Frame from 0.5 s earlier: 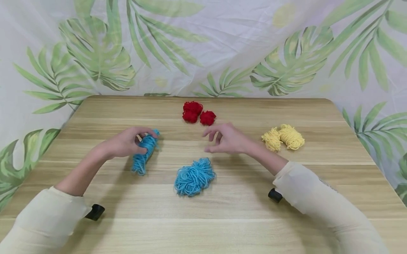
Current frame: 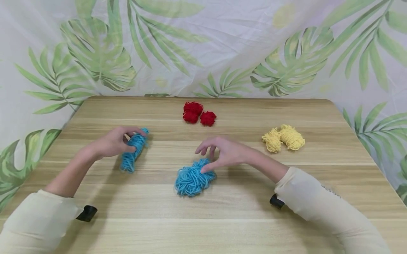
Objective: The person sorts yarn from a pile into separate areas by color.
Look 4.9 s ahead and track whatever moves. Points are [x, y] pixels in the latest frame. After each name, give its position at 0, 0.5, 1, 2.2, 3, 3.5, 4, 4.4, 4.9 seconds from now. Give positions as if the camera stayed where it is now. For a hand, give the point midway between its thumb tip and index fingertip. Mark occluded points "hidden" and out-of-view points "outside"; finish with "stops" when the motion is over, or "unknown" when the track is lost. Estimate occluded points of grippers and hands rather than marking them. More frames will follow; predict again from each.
slim blue yarn bundle: [134, 150] [122, 148] [112, 149] stops
large loose blue yarn bundle: [195, 178] [193, 179] [193, 179] [191, 175] [186, 165] [177, 156] [170, 150] [158, 150] [147, 150]
left hand: [136, 142] [123, 140] [113, 141] [110, 141] stops
right hand: [192, 162] [189, 175] [191, 176] [190, 168] [185, 158] [177, 149] [168, 144] [157, 143] [146, 142]

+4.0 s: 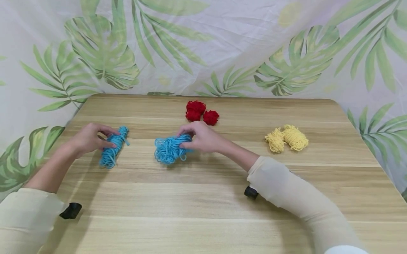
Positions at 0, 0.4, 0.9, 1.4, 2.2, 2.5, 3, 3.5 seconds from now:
large loose blue yarn bundle: [172, 149] [161, 149] [149, 149] [142, 147] [133, 147] [132, 147] stops
right hand: [171, 143] [160, 141] [149, 140] [140, 138] [131, 136] [131, 135] stops

